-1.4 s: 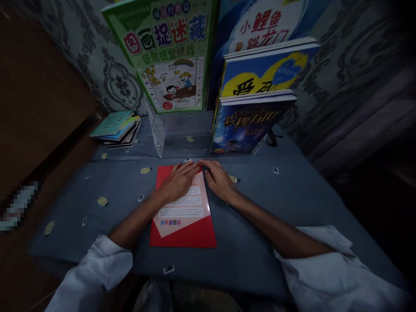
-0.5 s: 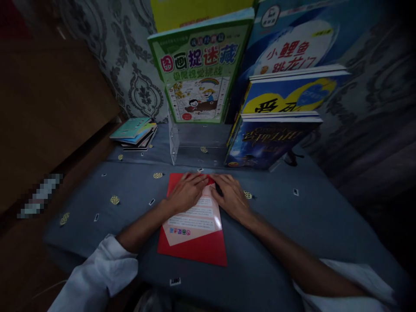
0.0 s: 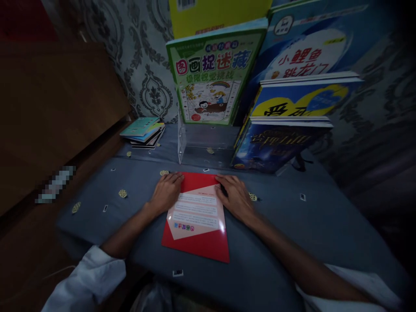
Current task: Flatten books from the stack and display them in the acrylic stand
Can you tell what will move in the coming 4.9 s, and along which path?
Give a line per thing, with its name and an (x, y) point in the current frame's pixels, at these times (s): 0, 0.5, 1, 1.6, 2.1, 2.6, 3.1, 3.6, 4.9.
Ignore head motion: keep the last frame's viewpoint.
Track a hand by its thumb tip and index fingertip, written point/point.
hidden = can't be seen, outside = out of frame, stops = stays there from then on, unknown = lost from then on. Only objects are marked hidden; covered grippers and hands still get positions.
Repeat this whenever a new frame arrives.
left hand: (178, 185)/(185, 178) (178, 185)/(185, 178) (178, 186)/(184, 179) (178, 185)/(184, 178) (178, 182)/(185, 176) (194, 182)/(201, 176) (209, 182)/(219, 175) (211, 183)/(221, 180) (213, 211)/(227, 209)
right hand: (217, 186)/(212, 178) (216, 186)/(212, 179) (217, 192)/(212, 183) (217, 203)/(210, 193) (218, 203)/(209, 193) (221, 202)/(209, 193) (222, 201)/(209, 195) (223, 201)/(209, 195) (227, 197)/(216, 189)

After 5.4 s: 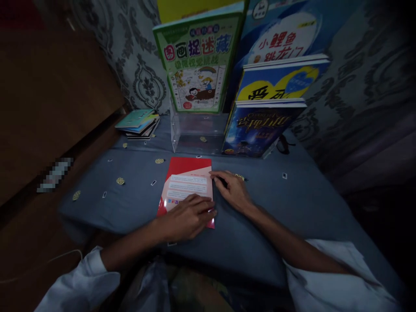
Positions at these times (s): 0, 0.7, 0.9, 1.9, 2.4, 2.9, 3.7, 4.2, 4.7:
left hand: (208, 220)/(218, 214) (208, 241)/(217, 228) (208, 234)/(215, 224) (163, 194)/(170, 188) (163, 223)/(172, 209) (197, 227)/(205, 216) (176, 174)/(177, 166) (171, 168)/(173, 160) unknown
right hand: (215, 177)/(206, 174) (211, 181)/(202, 179) (212, 181)/(202, 179) (212, 181)/(202, 180) (212, 181)/(202, 179) (212, 181)/(202, 179) (210, 183)/(204, 182) (209, 185)/(204, 184) (210, 184)/(205, 186)

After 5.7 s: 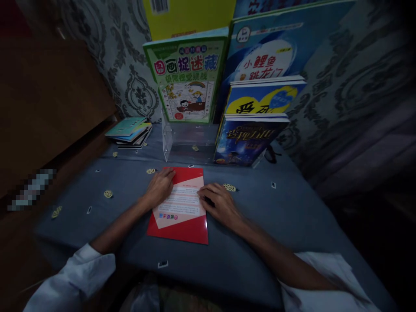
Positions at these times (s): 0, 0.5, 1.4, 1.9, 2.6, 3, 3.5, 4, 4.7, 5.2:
red children's picture book: (180, 202) (180, 202) (180, 202) (180, 202) (180, 202) (180, 202) (180, 202) (180, 202) (181, 214) (181, 236)
left hand: (171, 181)/(177, 173) (194, 179)/(203, 172) (198, 190)/(205, 189) (199, 222)/(210, 222) (191, 251)/(205, 244) (172, 231)/(182, 226) (149, 241)/(156, 232) (149, 238)/(155, 232) (163, 273)/(163, 229) (149, 284)/(159, 250)
right hand: (201, 197)/(196, 197) (201, 197)/(196, 197) (208, 190)/(200, 186) (207, 190)/(200, 187) (205, 194)/(197, 191) (204, 195)/(198, 194) (162, 240)/(149, 232) (164, 202)/(153, 196) (167, 194)/(160, 183) (178, 221)/(169, 210)

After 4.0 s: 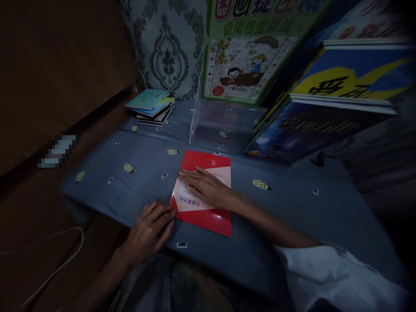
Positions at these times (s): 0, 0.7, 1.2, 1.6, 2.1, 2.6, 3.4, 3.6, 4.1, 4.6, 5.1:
red children's picture book: (203, 187) (204, 202) (208, 226) (220, 219) (229, 169) (208, 195) stops
left hand: (171, 220)/(178, 215) (181, 253)/(186, 214) (172, 264)/(184, 235) (181, 229)/(188, 204) (190, 154)/(188, 166) (182, 176)/(181, 166) (191, 168)/(194, 162) (192, 168)/(194, 162) (202, 169)/(209, 161) (225, 172)/(233, 165) (228, 173)/(235, 167)
right hand: (186, 187)/(175, 179) (189, 178)/(182, 166) (204, 209)/(192, 196) (245, 220)/(229, 202) (252, 195)/(235, 194) (230, 197)/(232, 200) (231, 199)/(223, 189) stops

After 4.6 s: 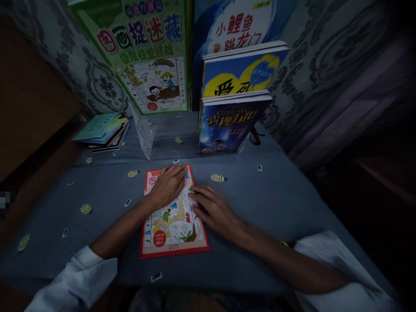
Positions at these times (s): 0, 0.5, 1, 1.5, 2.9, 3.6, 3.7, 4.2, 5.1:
left hand: (183, 179)/(190, 169) (187, 179)/(192, 170) (186, 189)/(194, 181) (196, 234)/(204, 221) (148, 178)/(158, 176) (148, 180)/(158, 175) (148, 180)/(158, 175) (149, 182)/(156, 174) (143, 193)/(138, 184)
right hand: (192, 205)/(186, 197) (192, 205)/(183, 197) (191, 204)/(184, 197) (200, 194)/(191, 190) (138, 280)/(127, 259) (174, 179)/(173, 167) (176, 179)/(174, 166) (181, 209)/(181, 185) (178, 228)/(179, 195)

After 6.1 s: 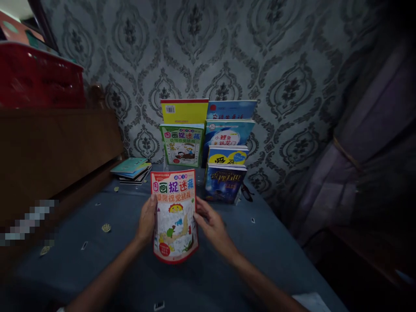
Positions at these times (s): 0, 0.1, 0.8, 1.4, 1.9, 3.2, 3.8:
red children's picture book: (175, 216) (175, 213) (182, 148) (183, 139) (187, 141) (184, 146) (184, 145)
left hand: (155, 194)/(167, 196) (156, 199)/(166, 197) (170, 155)/(164, 145) (174, 141)/(169, 134) (174, 145)/(166, 138) (170, 143)/(168, 143) (168, 144)/(168, 142)
right hand: (192, 214)/(190, 199) (193, 216)/(192, 200) (198, 162)/(197, 162) (199, 146)/(198, 145) (206, 140)/(204, 136) (203, 140)/(202, 140) (194, 148)/(193, 143)

